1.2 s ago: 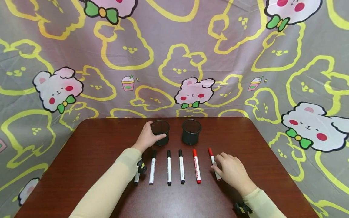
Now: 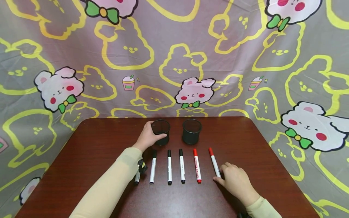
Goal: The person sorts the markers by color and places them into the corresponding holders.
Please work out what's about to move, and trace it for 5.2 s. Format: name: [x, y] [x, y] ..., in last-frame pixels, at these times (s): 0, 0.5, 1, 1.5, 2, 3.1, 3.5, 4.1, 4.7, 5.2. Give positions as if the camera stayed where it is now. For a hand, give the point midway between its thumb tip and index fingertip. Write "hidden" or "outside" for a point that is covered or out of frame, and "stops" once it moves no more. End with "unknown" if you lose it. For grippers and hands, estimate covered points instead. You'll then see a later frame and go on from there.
gray-white marker with red cap: [214, 163] [214, 163] [216, 161] [218, 159] [220, 155] [220, 152] [219, 151] [218, 150] [218, 149] [220, 144]
right hand: [218, 178] [220, 180] [223, 175] [227, 169] [229, 163] [228, 153] [227, 151] [225, 148] [224, 147] [228, 142]

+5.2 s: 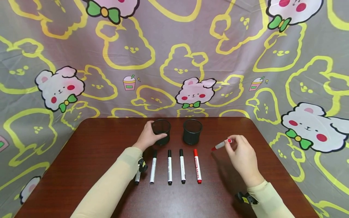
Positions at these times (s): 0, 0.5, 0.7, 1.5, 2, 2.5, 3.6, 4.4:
gray-white marker with red cap: [221, 145] [221, 139] [220, 137] [214, 131] [208, 128] [202, 126] [180, 123] [170, 125]
right hand: [228, 142] [229, 136] [228, 134] [222, 127] [217, 124] [210, 122] [186, 119] [174, 122]

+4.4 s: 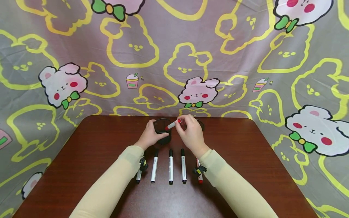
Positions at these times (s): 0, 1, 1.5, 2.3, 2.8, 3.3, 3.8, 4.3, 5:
gray-white marker with red cap: [173, 125] [169, 128] [168, 129] stops
right hand: [177, 121] [171, 124] [169, 126] [168, 128] [168, 129] [168, 128] [173, 127] [180, 128] [190, 133]

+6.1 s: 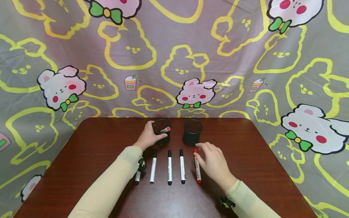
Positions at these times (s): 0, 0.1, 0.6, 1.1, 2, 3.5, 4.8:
white marker with red cap and red end: [197, 167] [197, 167] [197, 167] [197, 167] [197, 166] [198, 164] [200, 157]
right hand: [196, 150] [196, 152] [196, 162] [196, 171] [199, 178] [206, 176] [208, 161]

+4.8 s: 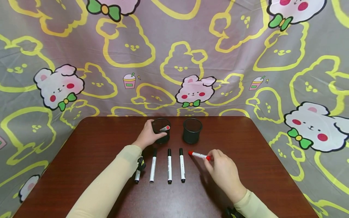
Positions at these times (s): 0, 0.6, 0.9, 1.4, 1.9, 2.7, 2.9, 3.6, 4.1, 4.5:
white marker with red cap and red end: [200, 156] [202, 156] [203, 156] [204, 156] [203, 156] [205, 142] [203, 139] [193, 130] [185, 127] [179, 126]
right hand: [208, 159] [207, 155] [208, 153] [208, 153] [207, 152] [213, 138] [211, 135] [201, 126] [193, 124] [186, 124]

